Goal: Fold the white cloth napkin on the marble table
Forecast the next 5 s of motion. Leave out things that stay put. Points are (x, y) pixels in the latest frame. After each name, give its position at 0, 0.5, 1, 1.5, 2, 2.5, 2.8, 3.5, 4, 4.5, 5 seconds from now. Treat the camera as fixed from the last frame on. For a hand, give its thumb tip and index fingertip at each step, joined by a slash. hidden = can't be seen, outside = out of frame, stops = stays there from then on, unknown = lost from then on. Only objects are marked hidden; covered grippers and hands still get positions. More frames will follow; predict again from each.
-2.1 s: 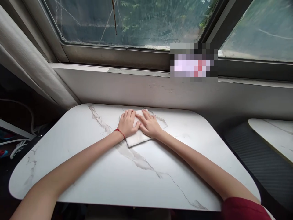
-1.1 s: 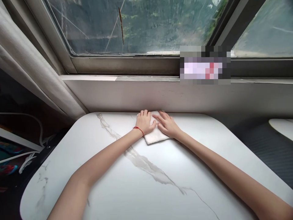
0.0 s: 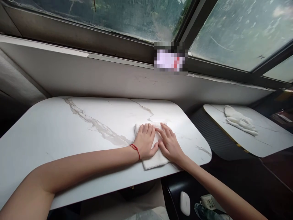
folded white cloth napkin: (152, 147) (139, 120) (132, 112) (132, 112) (133, 112) (135, 117) (143, 129) (153, 126) (150, 109) stops
left hand: (158, 143)/(154, 128) (142, 118)/(138, 108) (133, 110)/(132, 101) (134, 109)/(132, 101) (134, 110)/(133, 102) (137, 115)/(134, 107) (146, 127)/(143, 117) (157, 124)/(154, 117) (151, 107)/(150, 102) (150, 107)/(149, 102) (150, 109)/(149, 104)
right hand: (159, 140)/(154, 129) (143, 116)/(139, 109) (136, 108)/(132, 102) (136, 108)/(133, 102) (136, 108)/(133, 102) (140, 114)/(136, 107) (150, 126)/(145, 117) (161, 124)/(156, 117) (156, 106)/(152, 102) (156, 105)/(151, 102) (157, 109)/(152, 103)

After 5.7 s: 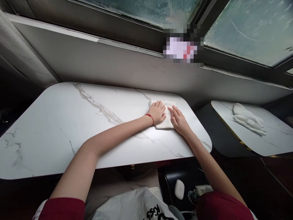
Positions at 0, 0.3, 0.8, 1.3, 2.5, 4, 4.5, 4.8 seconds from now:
folded white cloth napkin: (164, 115) (173, 128) (177, 129) (174, 113) (177, 106) (186, 123) (163, 100) (162, 100)
left hand: (165, 114)/(163, 107) (180, 135)/(173, 117) (180, 133)/(175, 118) (176, 114)/(174, 106) (179, 108)/(176, 99) (187, 126)/(186, 115) (165, 102)/(163, 95) (166, 102)/(163, 94)
right hand: (172, 116)/(167, 108) (182, 130)/(177, 119) (184, 129)/(179, 120) (182, 112)/(178, 107) (182, 105)/(179, 100) (187, 123)/(187, 114) (166, 100)/(164, 95) (166, 100)/(165, 95)

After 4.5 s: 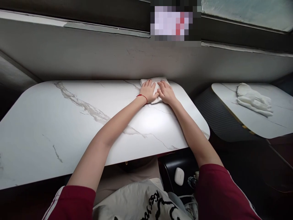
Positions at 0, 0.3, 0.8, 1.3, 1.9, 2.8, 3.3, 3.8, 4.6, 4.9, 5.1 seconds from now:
folded white cloth napkin: (155, 90) (154, 90) (156, 90) (157, 98) (158, 102) (170, 150) (155, 118) (128, 94) (124, 92) (125, 91) (122, 97)
left hand: (157, 93)/(155, 84) (158, 92)/(155, 84) (157, 93)/(154, 85) (157, 93)/(153, 85) (158, 94)/(155, 85) (172, 140)/(173, 125) (152, 110)/(152, 99) (122, 88)/(124, 83) (116, 82)/(117, 78) (115, 82)/(116, 79) (114, 90)/(113, 86)
right hand: (158, 90)/(157, 84) (158, 90)/(158, 84) (159, 91)/(158, 84) (160, 91)/(160, 87) (157, 90)/(157, 84) (173, 136)/(172, 120) (153, 105)/(152, 97) (125, 83)/(127, 80) (122, 81)/(122, 79) (122, 82)/(121, 79) (119, 87)/(118, 83)

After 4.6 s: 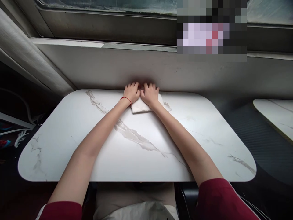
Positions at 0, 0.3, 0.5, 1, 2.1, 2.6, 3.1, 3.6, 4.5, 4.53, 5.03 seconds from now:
folded white cloth napkin: (144, 101) (145, 101) (142, 106) (131, 148) (113, 109) (111, 105) (111, 107) (105, 115) (73, 160) (73, 159) (85, 127)
left hand: (137, 91)/(139, 88) (137, 92)/(138, 89) (136, 99)/(134, 96) (120, 133)/(120, 134) (108, 110)/(102, 99) (105, 105)/(101, 96) (102, 107)/(102, 98) (97, 112)/(99, 104) (58, 161)/(59, 143) (59, 158)/(59, 140) (75, 121)/(79, 113)
right hand: (144, 91)/(143, 88) (143, 92)/(143, 88) (140, 96)/(139, 92) (119, 134)/(119, 128) (101, 101)/(100, 97) (102, 94)/(100, 92) (103, 95)/(102, 93) (99, 100)/(101, 99) (57, 162)/(54, 140) (58, 160)/(55, 138) (74, 124)/(78, 111)

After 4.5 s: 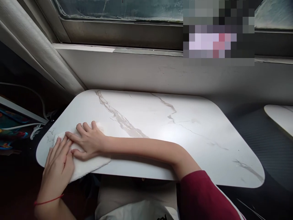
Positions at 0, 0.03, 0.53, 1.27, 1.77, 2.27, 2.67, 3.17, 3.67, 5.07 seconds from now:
folded white cloth napkin: (82, 153) (82, 152) (93, 124) (94, 101) (92, 104) (79, 121) (68, 147) (68, 142) (93, 112) (106, 103)
left hand: (70, 152)/(72, 135) (70, 150)/(72, 133) (85, 118)/(89, 110) (91, 95)/(96, 92) (87, 97)/(93, 93) (73, 115)/(78, 105) (56, 144)/(56, 124) (57, 136)/(61, 120) (85, 106)/(89, 100) (100, 98)/(105, 93)
right hand: (69, 153)/(67, 133) (70, 151)/(67, 132) (84, 120)/(87, 109) (93, 95)/(94, 91) (88, 97)/(91, 93) (72, 115)/(75, 106) (53, 139)/(57, 128) (55, 136)/(59, 123) (87, 106)/(88, 101) (103, 97)/(104, 94)

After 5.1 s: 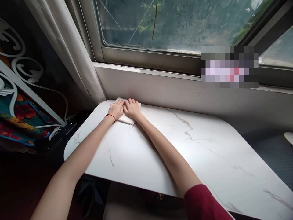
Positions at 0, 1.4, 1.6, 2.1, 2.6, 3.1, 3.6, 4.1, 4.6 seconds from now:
folded white cloth napkin: (126, 112) (146, 140) (150, 127) (152, 115) (153, 115) (152, 114) (150, 119) (166, 142) (170, 125)
left hand: (122, 107)/(126, 103) (144, 134)/(146, 126) (147, 122)/(149, 117) (149, 110)/(151, 106) (149, 109)/(151, 106) (149, 109)/(151, 106) (150, 114)/(153, 111) (163, 137)/(165, 129) (167, 119)/(170, 115)
right hand: (125, 107)/(125, 104) (146, 133)/(145, 126) (149, 121)/(148, 117) (151, 110)/(150, 106) (151, 109)/(150, 106) (151, 109)/(150, 106) (153, 114)/(152, 111) (165, 136)/(164, 131) (170, 119)/(169, 115)

